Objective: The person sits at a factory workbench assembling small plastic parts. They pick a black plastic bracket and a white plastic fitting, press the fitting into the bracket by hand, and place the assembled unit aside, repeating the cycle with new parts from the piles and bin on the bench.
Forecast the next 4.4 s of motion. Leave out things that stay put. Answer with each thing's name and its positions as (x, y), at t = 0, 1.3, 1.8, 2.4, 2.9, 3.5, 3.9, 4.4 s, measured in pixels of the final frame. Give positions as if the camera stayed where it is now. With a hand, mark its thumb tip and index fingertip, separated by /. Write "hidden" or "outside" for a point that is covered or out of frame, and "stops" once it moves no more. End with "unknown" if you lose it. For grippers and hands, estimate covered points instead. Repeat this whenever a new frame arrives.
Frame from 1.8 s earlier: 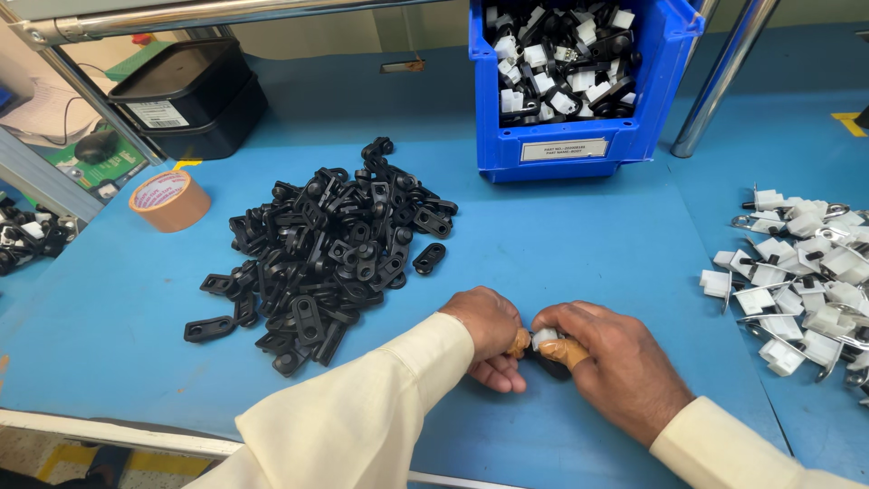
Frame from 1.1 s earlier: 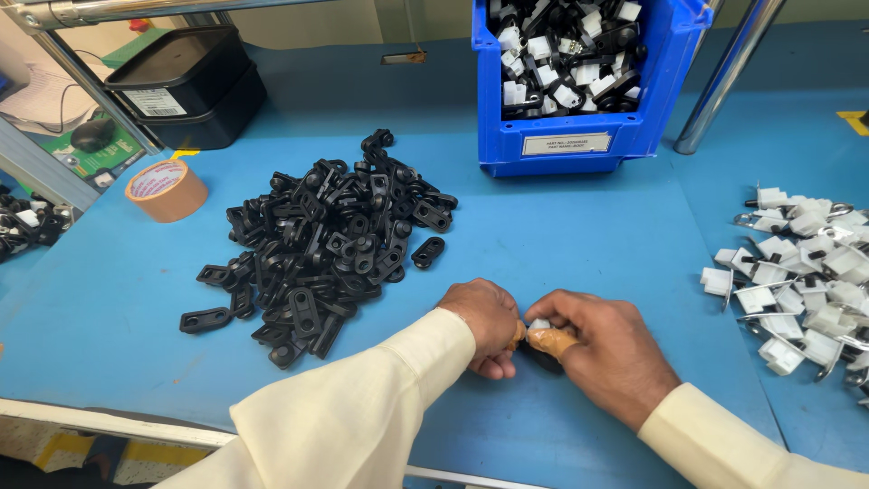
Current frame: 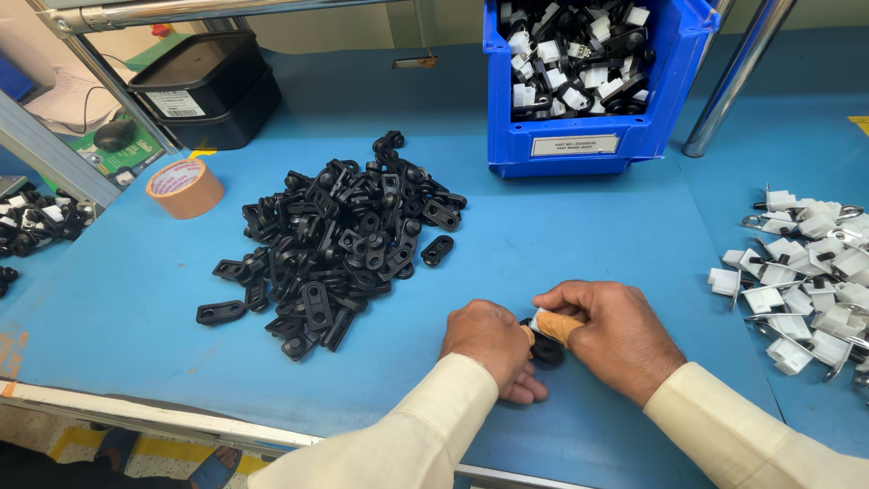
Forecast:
black oval plastic bracket: (545, 348) (557, 368) (543, 347) (560, 360) (552, 349) (552, 344) (553, 343) (567, 342)
white fitting with metal tab: (538, 323) hidden (549, 348) (552, 348) (546, 349) (549, 342) (557, 345) (571, 348)
left hand: (526, 333)/(529, 339) (542, 361)/(545, 363) (541, 370)/(527, 335) (555, 370)/(551, 329) (557, 374)/(552, 323) (551, 366)/(549, 332) (556, 369)/(561, 321) (551, 380)/(565, 320)
right hand: (549, 318)/(538, 305) (558, 332)/(564, 342) (561, 340)/(559, 337) (572, 345)/(570, 354) (562, 348)/(564, 361) (582, 342)/(568, 347) (588, 334)/(580, 314) (603, 334)/(602, 325)

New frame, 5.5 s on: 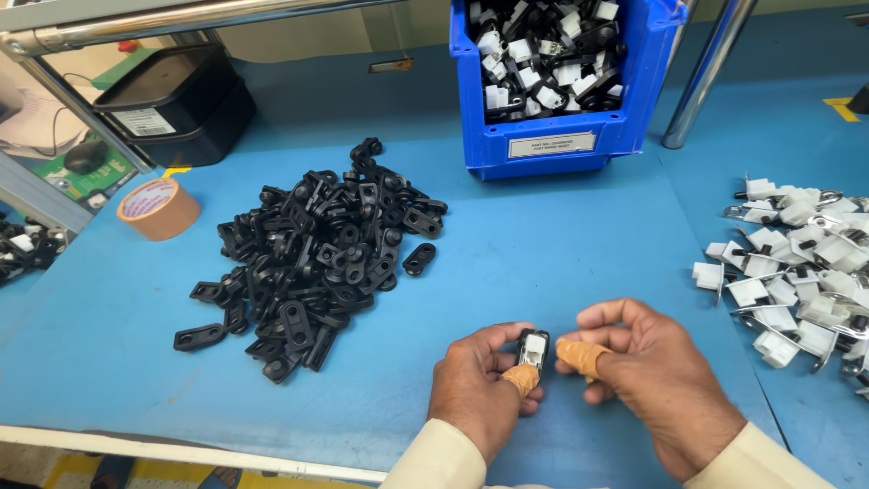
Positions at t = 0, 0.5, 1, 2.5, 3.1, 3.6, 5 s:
black oval plastic bracket: (532, 350) (524, 359) (519, 352) (530, 351) (533, 355) (549, 377) (553, 325)
white fitting with metal tab: (534, 350) (529, 366) (528, 360) (527, 351) (532, 355) (544, 372) (551, 321)
left hand: (535, 369)/(533, 332) (516, 394)/(527, 338) (506, 384)/(516, 338) (539, 373)/(525, 336) (544, 383)/(529, 343) (528, 380)/(532, 348) (532, 333)/(536, 331)
right hand: (573, 348)/(579, 330) (566, 352)/(567, 343) (553, 348)/(571, 331) (570, 392)/(567, 338) (572, 384)/(565, 344) (551, 363)/(542, 357) (588, 311)/(564, 327)

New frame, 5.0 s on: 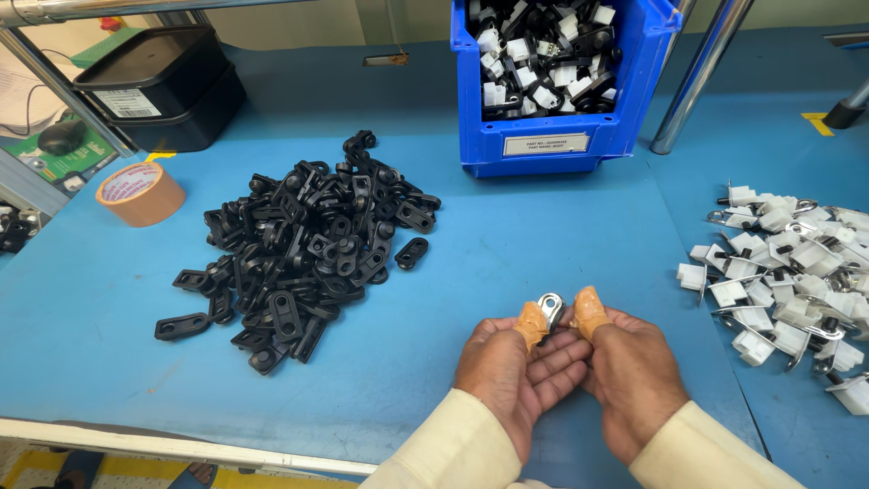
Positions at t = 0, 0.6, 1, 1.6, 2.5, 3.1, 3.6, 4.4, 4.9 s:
black oval plastic bracket: (549, 315) (542, 319) (538, 300) (538, 316) (540, 317) (537, 318) (538, 321) (553, 316) (556, 332)
white fitting with metal tab: (547, 311) (539, 314) (536, 296) (541, 316) (539, 313) (536, 316) (539, 320) (554, 313) (554, 337)
left hand: (530, 321)/(533, 320) (517, 327)/(527, 327) (524, 330)/(529, 316) (525, 336)/(526, 312) (529, 328)/(530, 304) (522, 333)/(529, 305) (528, 333)/(532, 311) (539, 333)/(533, 320) (555, 349)/(539, 336)
right hand: (583, 302)/(559, 318) (575, 302)/(557, 308) (558, 318)/(542, 314) (560, 286)/(556, 310) (556, 290)/(549, 305) (568, 324)/(544, 311) (566, 301)/(556, 314) (595, 295)/(573, 307) (583, 308)/(568, 321)

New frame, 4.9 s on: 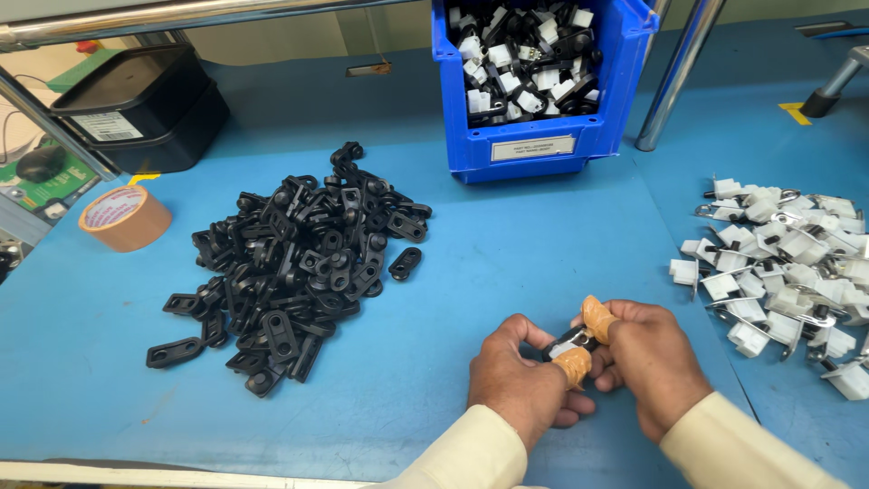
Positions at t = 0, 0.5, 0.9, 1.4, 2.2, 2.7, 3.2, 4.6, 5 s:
black oval plastic bracket: (568, 342) (565, 343) (563, 339) (564, 324) (559, 334) (561, 352) (570, 343) (563, 306) (549, 166)
white fitting with metal tab: (566, 348) (565, 342) (563, 332) (564, 321) (557, 333) (560, 351) (567, 346) (562, 306) (540, 163)
left hand: (569, 361)/(551, 348) (569, 360)/(553, 356) (539, 369)/(546, 348) (544, 342)/(542, 340) (564, 349)/(551, 325) (554, 373)/(558, 348) (573, 363)/(553, 326) (542, 296)/(532, 289) (516, 306)/(513, 310)
right hand: (593, 316)/(578, 329) (590, 317)/(580, 331) (584, 330)/(580, 345) (587, 315)/(571, 330) (585, 325)/(570, 326) (596, 349)/(574, 334) (605, 365)/(588, 339) (582, 290)/(573, 274) (558, 138)/(550, 126)

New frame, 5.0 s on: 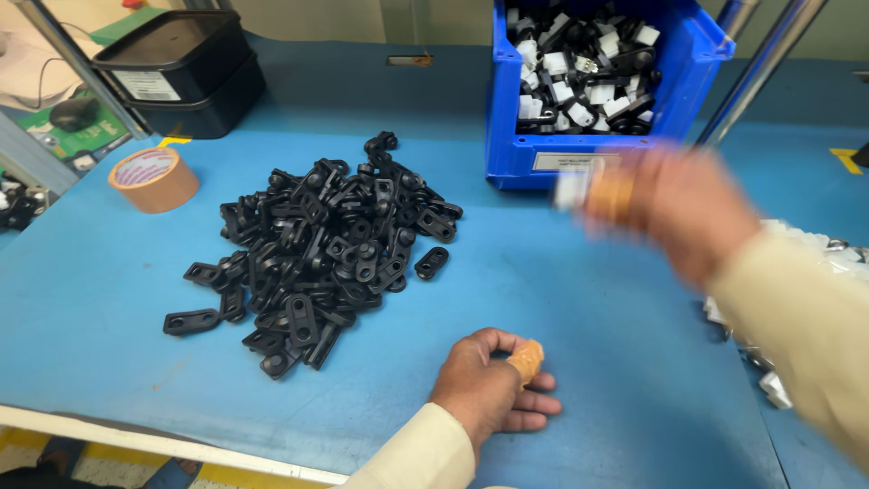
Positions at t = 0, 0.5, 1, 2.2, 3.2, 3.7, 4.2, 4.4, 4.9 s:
black oval plastic bracket: (581, 194) (582, 69) stops
white fitting with metal tab: (572, 190) (584, 78) stops
black oval plastic bracket: (432, 262) (432, 262) (432, 262) (534, 361) (586, 373) (579, 374) (591, 378) (591, 370) (605, 359)
white fitting with metal tab: (714, 317) (714, 317) (705, 303) hidden (596, 344) (590, 360) (591, 358) (591, 347) (605, 334)
left hand: (538, 352)/(532, 353) (481, 322)/(480, 315) (410, 290)/(399, 258) (527, 339)/(534, 326) (574, 368)/(559, 369) (573, 384)/(574, 394) (576, 355)/(586, 370) (588, 381)/(590, 378) (617, 364)/(631, 368)
right hand: (608, 184)/(599, 167) (557, 248)/(561, 227) (681, 310)/(677, 274) (646, 326)/(644, 285) (610, 367)/(607, 333) (619, 400)/(607, 351) (622, 377)/(606, 343) (624, 366)/(610, 334) (644, 337)/(625, 323)

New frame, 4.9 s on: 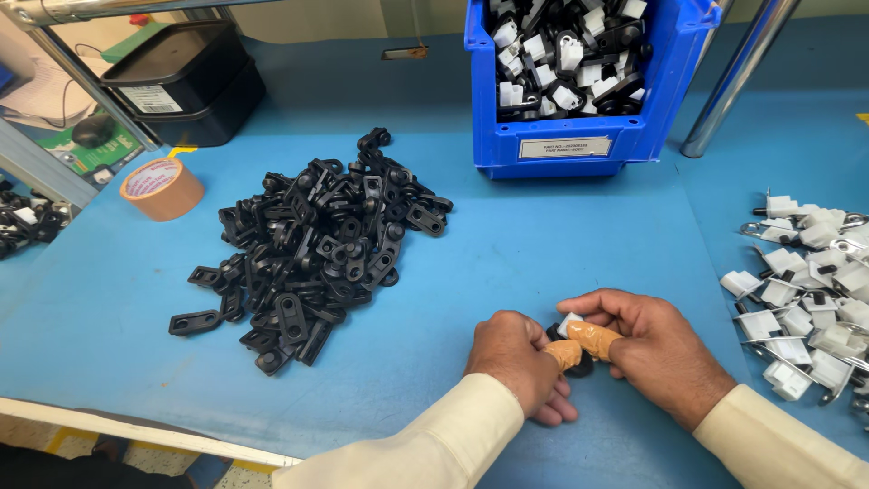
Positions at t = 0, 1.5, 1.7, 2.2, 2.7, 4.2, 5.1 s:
black oval plastic bracket: (572, 352) (511, 390) (508, 395) (501, 408) (494, 418) (517, 426) (511, 435)
white fitting with metal tab: (570, 326) (511, 376) (506, 382) (498, 403) (495, 416) (521, 424) (513, 432)
left hand: (542, 361)/(557, 364) (508, 401)/(501, 363) (502, 415)/(502, 363) (499, 437)/(493, 392) (492, 451)/(484, 411) (497, 469)/(508, 455) (497, 452)/(507, 449)
right hand: (580, 331)/(566, 316) (553, 357)/(541, 372) (534, 374)/(535, 398) (547, 428)/(526, 396) (538, 451)/(519, 426) (557, 451)/(537, 438) (555, 410)/(536, 425)

